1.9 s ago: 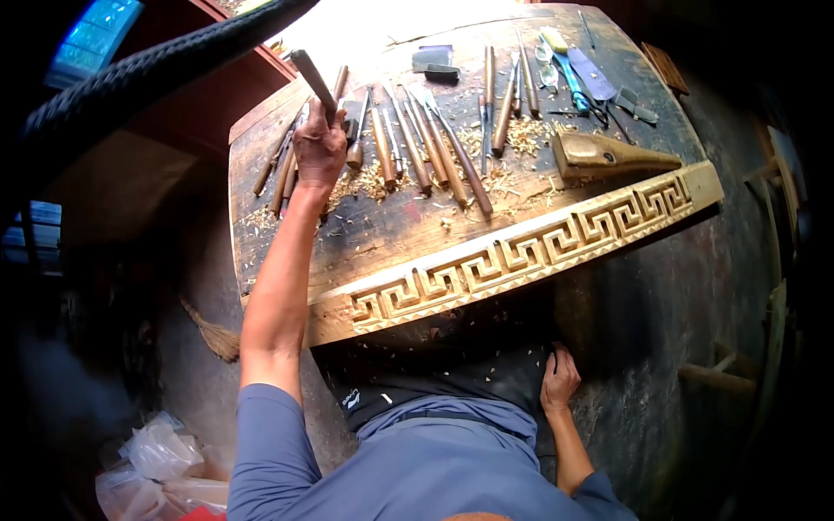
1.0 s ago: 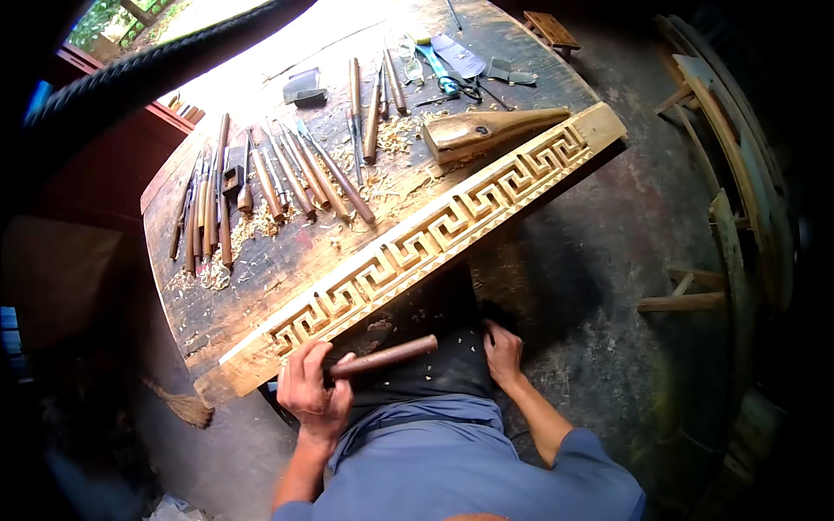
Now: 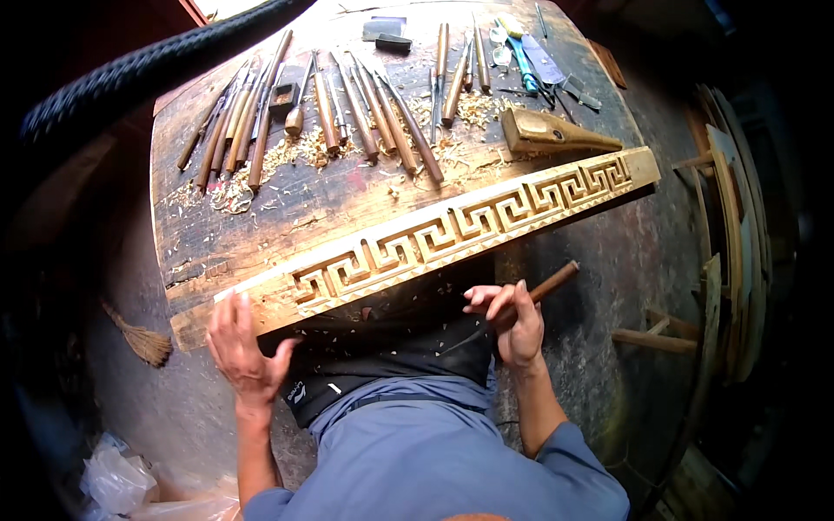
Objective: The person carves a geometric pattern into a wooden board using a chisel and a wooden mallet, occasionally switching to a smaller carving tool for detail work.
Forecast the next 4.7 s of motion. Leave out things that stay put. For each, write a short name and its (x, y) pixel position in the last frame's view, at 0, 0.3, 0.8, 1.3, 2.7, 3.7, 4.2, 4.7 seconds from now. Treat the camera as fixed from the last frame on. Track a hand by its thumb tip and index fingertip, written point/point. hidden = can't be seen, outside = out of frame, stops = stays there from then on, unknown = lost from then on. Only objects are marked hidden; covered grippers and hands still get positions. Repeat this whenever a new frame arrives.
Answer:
long wooden board with carved geometric pattern: (493, 221) (492, 225) (516, 264) (515, 272) (425, 233) (409, 251) (336, 266) (345, 261)
flat chisel with dark wooden handle: (511, 310) (492, 306) (522, 287) (548, 269) (568, 235) (551, 281) (532, 256) (495, 229)
left hand: (278, 330)/(247, 295) (246, 336)/(232, 291) (289, 414)/(272, 382) (315, 447)/(301, 410) (184, 326)/(186, 305) (356, 303)/(307, 238) (237, 319)/(203, 302) (246, 334)/(225, 313)
right hand: (525, 282)/(485, 313) (517, 267)/(479, 269) (547, 259)/(527, 246) (553, 245)/(528, 238) (553, 207)/(537, 229) (571, 239)/(522, 268) (605, 218)/(520, 227) (555, 209)/(484, 214)

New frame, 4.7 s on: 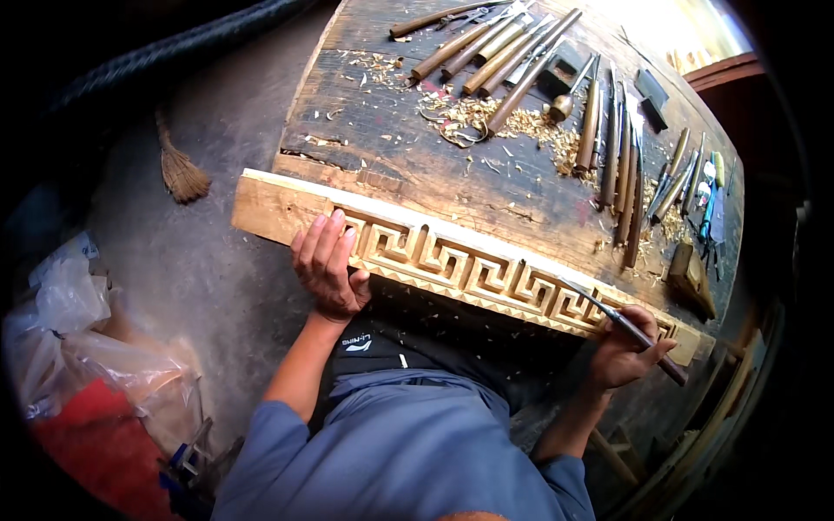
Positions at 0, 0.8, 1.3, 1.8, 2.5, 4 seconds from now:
flat chisel with dark wooden handle: (629, 328) (662, 243) (644, 103) (658, 206) (623, 316) (429, 265)
left hand: (367, 271)/(350, 230) (365, 266)/(347, 228) (394, 316)/(399, 306) (401, 302)/(403, 297) (436, 316)/(421, 294) (429, 290)/(385, 240)
right hand: (674, 349)/(630, 311) (666, 227)/(657, 203) (631, 75)/(617, 81) (645, 191)/(651, 165) (619, 351)/(632, 281) (397, 273)/(420, 244)

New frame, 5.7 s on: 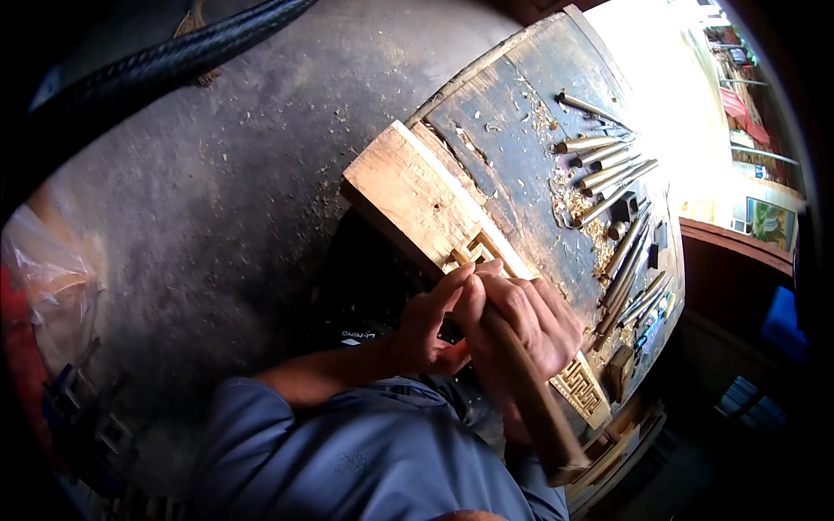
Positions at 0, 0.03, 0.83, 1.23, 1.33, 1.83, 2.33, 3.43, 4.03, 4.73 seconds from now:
flat chisel with dark wooden handle: (495, 326) (494, 325) (552, 407) (555, 403) (557, 400) (592, 377) (591, 363) (572, 380) (592, 353) (577, 370)
left hand: (485, 350)/(482, 278) (486, 348)/(482, 278) (528, 373)/(566, 367) (527, 378)/(557, 372) (526, 377)/(556, 369) (539, 362)/(571, 346) (543, 355)/(566, 336) (546, 368)/(565, 356) (551, 355)/(569, 333) (543, 369)/(568, 345)
right hand: (477, 283)/(485, 289) (475, 284)/(485, 290) (543, 487)/(546, 440) (562, 487)/(550, 452) (583, 478)/(567, 450) (671, 452)/(631, 430) (668, 438)/(619, 413) (607, 453)/(584, 443) (672, 417)/(618, 400) (618, 459)/(602, 436)

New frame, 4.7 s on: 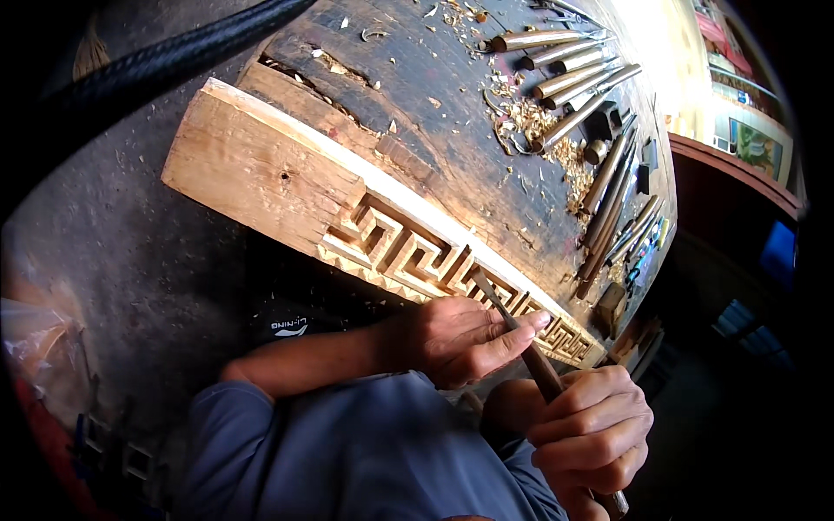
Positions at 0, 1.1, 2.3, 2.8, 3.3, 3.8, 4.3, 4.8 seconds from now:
flat chisel with dark wooden handle: (540, 369) (517, 391) (537, 379) (545, 380) (555, 368) (565, 367) (578, 403) (588, 402)
left hand: (503, 345)/(528, 327) (496, 364)/(517, 353) (510, 356)/(540, 343) (516, 360)/(549, 348) (517, 343)/(553, 329) (516, 337)/(550, 322) (519, 366)/(551, 353) (501, 381)/(523, 361)
right hand: outside/(569, 467) (534, 505)/(518, 474) (560, 487)/(532, 436) (582, 482)/(545, 437) (607, 459)/(565, 420) (617, 445)/(581, 420) (591, 489)/(569, 451) (600, 438)/(575, 422)

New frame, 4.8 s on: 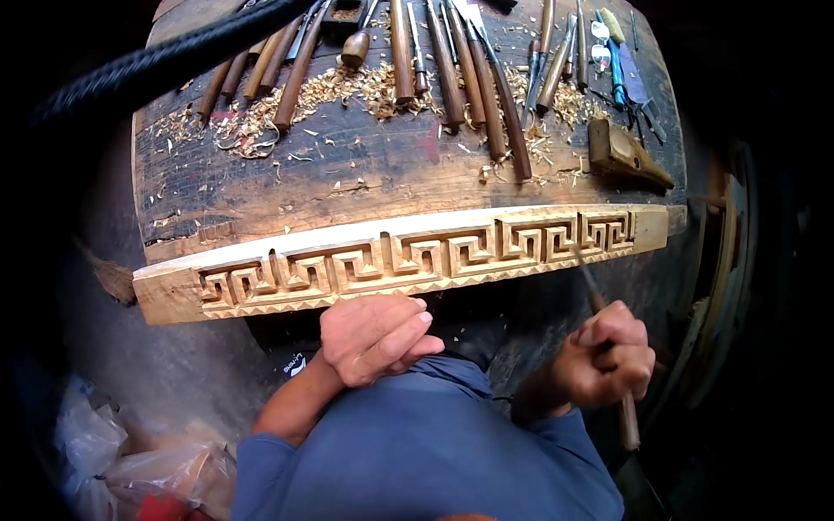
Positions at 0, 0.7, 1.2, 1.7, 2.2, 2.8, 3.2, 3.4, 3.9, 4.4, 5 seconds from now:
flat chisel with dark wooden handle: (603, 319) (516, 345) (518, 322) (507, 307) (498, 297) (534, 300) (542, 270) (538, 267) (532, 261) (517, 279) (546, 286)
left hand: (446, 344)/(433, 314) (488, 316)/(506, 289) (490, 306)/(495, 272) (487, 301)/(491, 259) (484, 291)/(482, 255) (492, 302)/(506, 259) (498, 288)/(504, 243) (501, 285)/(500, 239) (493, 297)/(499, 249) (488, 302)/(490, 264) (498, 304)/(517, 267)
right hand: (642, 375)/(603, 357) (567, 488)/(592, 426) (610, 483)/(559, 410) (620, 450)/(537, 385) (600, 419)/(525, 356) (664, 475)/(614, 397) (705, 395)/(634, 324) (702, 394)/(624, 319) (693, 381)/(613, 304) (629, 427)/(571, 339) (670, 437)/(608, 359)

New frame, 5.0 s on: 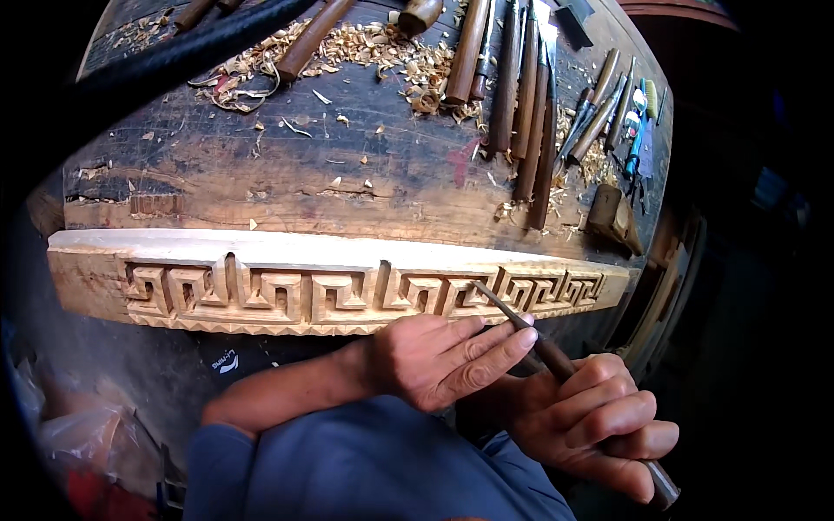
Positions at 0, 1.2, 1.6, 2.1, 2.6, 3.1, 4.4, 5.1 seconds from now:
flat chisel with dark wooden handle: (558, 365) (540, 372) (537, 350) (526, 344) (535, 366) (536, 356) (499, 394) (480, 415)
left hand: (487, 356)/(523, 330) (481, 353)/(513, 324) (483, 347)/(503, 311) (487, 343)/(497, 301) (487, 349)/(510, 320) (489, 341)/(503, 308) (490, 352)/(501, 337) (461, 381)/(487, 375)
right hand: (640, 505)/(607, 448) (641, 501)/(599, 454) (652, 481)/(623, 415) (667, 479)/(606, 422) (640, 501)/(606, 448) (652, 484)/(617, 427) outside/(516, 484) outside/(485, 477)

